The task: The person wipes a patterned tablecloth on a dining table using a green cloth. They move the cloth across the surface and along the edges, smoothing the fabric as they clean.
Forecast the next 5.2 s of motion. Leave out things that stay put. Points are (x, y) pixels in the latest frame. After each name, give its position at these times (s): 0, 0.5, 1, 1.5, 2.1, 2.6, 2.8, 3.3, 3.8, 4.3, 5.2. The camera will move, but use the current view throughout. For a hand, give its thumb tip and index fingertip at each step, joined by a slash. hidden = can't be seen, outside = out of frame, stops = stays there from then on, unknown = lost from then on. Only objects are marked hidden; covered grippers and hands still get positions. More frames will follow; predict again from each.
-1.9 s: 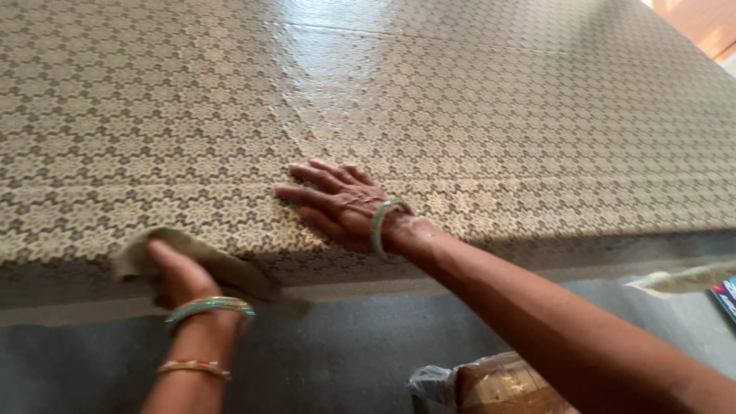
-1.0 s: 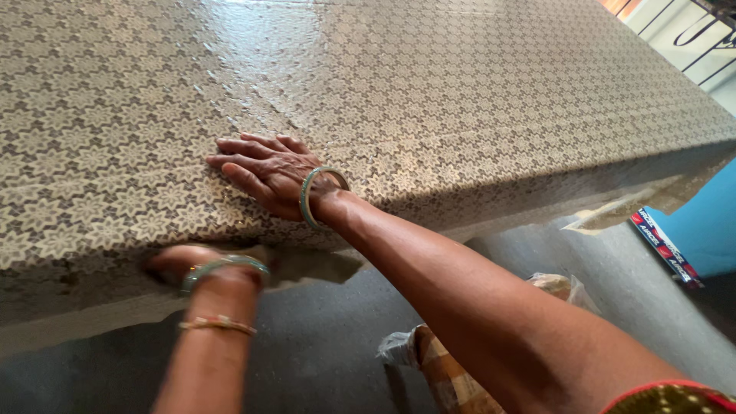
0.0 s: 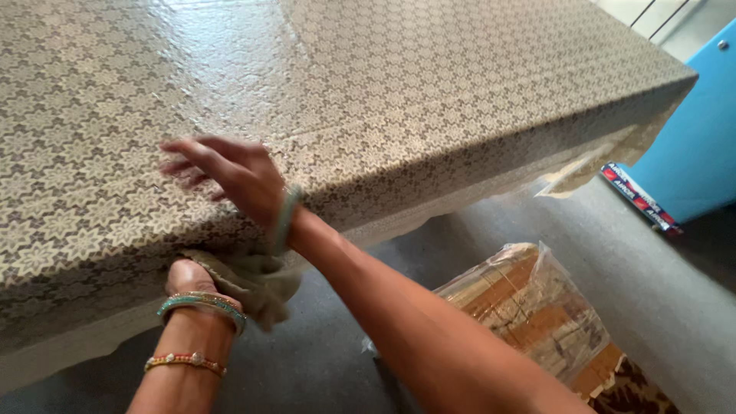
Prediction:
green cleaning cloth: (236, 282) (251, 234) (375, 200) (277, 198) (425, 191) (314, 225) (325, 212) (304, 166) (408, 138) (357, 158) (395, 127)
left hand: (195, 240)/(220, 232) (277, 231)/(233, 242) (272, 160)/(238, 149) (248, 159)/(248, 152) (266, 180)/(258, 139) (275, 180)/(266, 132) (276, 181)/(265, 132) (265, 186)/(263, 136) (239, 191)/(236, 147) (328, 151)/(334, 112) (363, 137)/(358, 91)
right hand: (201, 150)/(180, 153) (271, 275)/(268, 271) (392, 147)/(385, 134) (259, 231)/(253, 217) (386, 180)/(400, 165) (284, 208)/(298, 214) (370, 174)/(377, 175) (287, 190)/(296, 177) (400, 141)/(410, 141) (357, 167)/(360, 173) (390, 133)/(392, 135)

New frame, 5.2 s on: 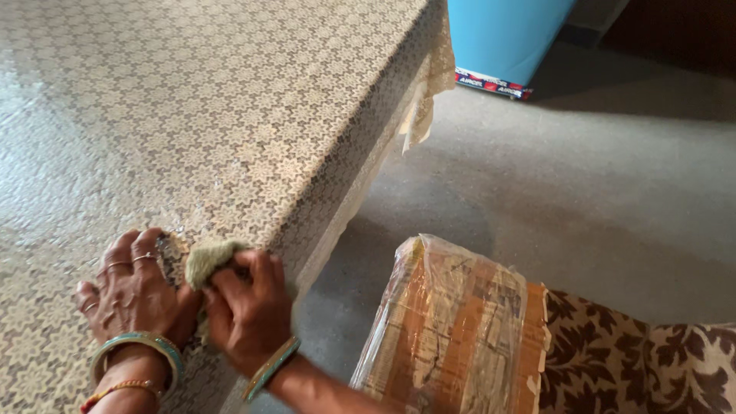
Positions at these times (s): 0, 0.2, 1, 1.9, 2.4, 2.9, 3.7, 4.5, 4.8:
green cleaning cloth: (214, 267) (238, 250) (316, 176) (328, 143) (326, 177) (350, 75) (372, 65) (398, 44) (398, 29)
left hand: (198, 277)/(149, 230) (196, 256)/(153, 232) (202, 240)/(160, 206) (314, 126)/(304, 90) (324, 113)/(310, 71) (319, 111)/(304, 68) (327, 123)/(312, 74) (374, 41)/(361, 12) (376, 38)/(364, 13)
right hand: (212, 282)/(219, 276) (231, 263)/(239, 255) (330, 164)/(336, 167) (331, 139)/(340, 133) (331, 174)/(336, 171) (356, 75)/(363, 63) (373, 64)/(383, 65) (390, 44)/(409, 42) (412, 22)/(419, 27)

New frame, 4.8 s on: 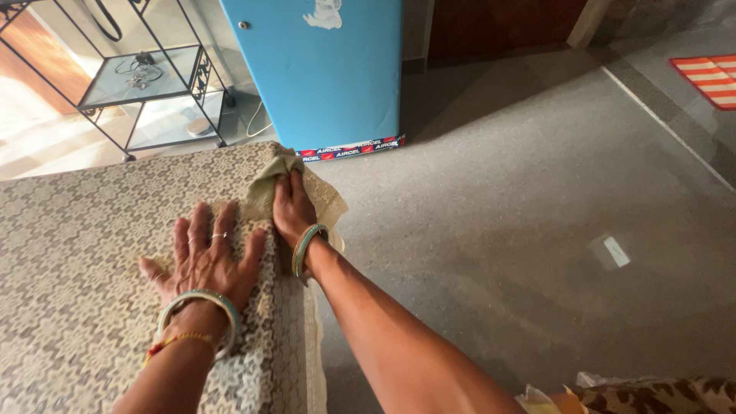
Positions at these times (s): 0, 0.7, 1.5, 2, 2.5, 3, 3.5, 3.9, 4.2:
green cleaning cloth: (270, 184) (284, 174) (203, 168) (192, 237) (218, 314) (95, 254) (119, 393) (141, 361) (135, 304)
left hand: (258, 235)/(227, 207) (264, 233)/(232, 200) (226, 229)/(159, 198) (172, 226)/(158, 212) (173, 255)/(186, 261) (12, 281)/(0, 274) outside/(24, 402) outside/(7, 374) outside/(10, 373)
right hand: (282, 176)/(289, 166) (281, 180)/(293, 156) (200, 188)/(204, 158) (201, 301)/(185, 266) (176, 276)/(208, 246) (57, 162)/(84, 163) (71, 396)/(71, 325) (54, 407)/(53, 334) (43, 333)/(50, 270)

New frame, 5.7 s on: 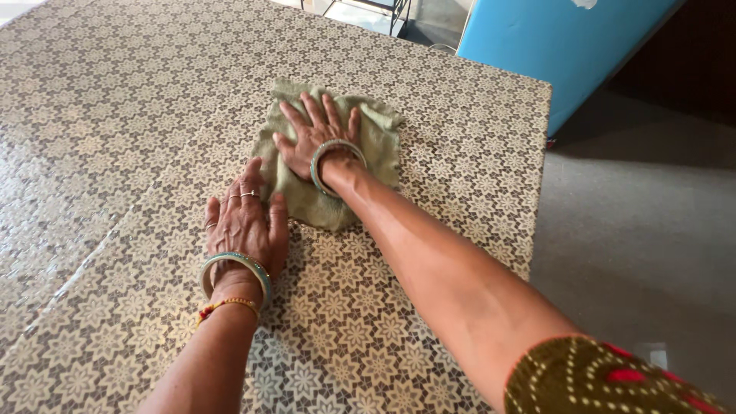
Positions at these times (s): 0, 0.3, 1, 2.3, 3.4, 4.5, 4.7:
green cleaning cloth: (328, 155) (319, 149) (275, 313) outside (93, 351) outside outside
left hand: (279, 196)/(252, 157) (282, 197)/(251, 154) (162, 267)/(163, 231) (52, 403)/outside (26, 413)/outside outside outside
right hand: (277, 136)/(286, 99) (265, 138)/(272, 99) (208, 404)/(179, 353) outside outside outside outside

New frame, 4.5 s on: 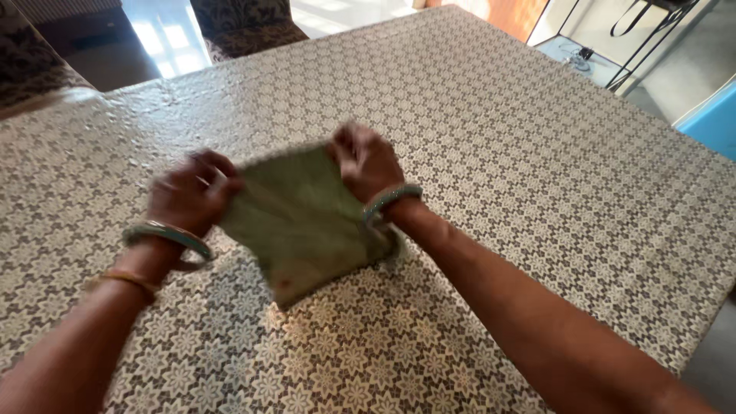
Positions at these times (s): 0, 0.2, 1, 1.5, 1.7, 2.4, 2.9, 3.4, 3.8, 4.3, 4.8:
green cleaning cloth: (305, 219) (245, 180) (269, 285) (226, 228) (219, 226) (223, 219) (229, 184) (248, 221) (240, 192) (224, 156) (239, 181)
left hand: (237, 180)/(230, 175) (170, 169)/(168, 150) (304, 236)/(266, 206) (270, 186)/(235, 159) (265, 188)/(236, 160) (268, 195)/(247, 153) (280, 152)/(256, 131) (304, 222)/(289, 181) (294, 168)/(267, 139) (272, 122)/(235, 103) (279, 157)/(250, 134)
right hand: (330, 142)/(336, 147) (307, 128)/(308, 133) (285, 207)/(285, 177) (281, 185)/(288, 155) (293, 171)/(305, 148) (290, 172)/(299, 150) (289, 163)/(312, 140) (288, 161)/(305, 140) (295, 157)/(302, 142) (274, 108)/(277, 96) (276, 112)/(269, 93)

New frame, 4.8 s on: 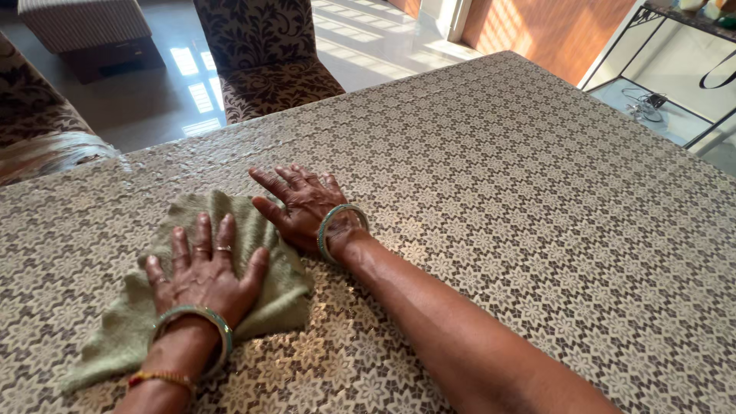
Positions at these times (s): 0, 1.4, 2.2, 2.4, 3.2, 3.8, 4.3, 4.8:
green cleaning cloth: (201, 287) (195, 243) (94, 231) (57, 251) (70, 282) (75, 266) (98, 327) (275, 282)
left hand: (261, 253)/(228, 217) (245, 227)/(209, 194) (138, 189)/(94, 168) (98, 215)/(41, 200) (137, 236)/(78, 221) (150, 228)/(102, 200) (200, 300)/(170, 247) (343, 270)/(325, 222)
right hand: (254, 204)/(254, 168) (267, 199)/(264, 175) (153, 210)/(150, 178) (144, 207)/(141, 174) (157, 241)/(153, 208) (146, 235)/(164, 183) (191, 287)/(177, 245) (364, 259)/(362, 228)

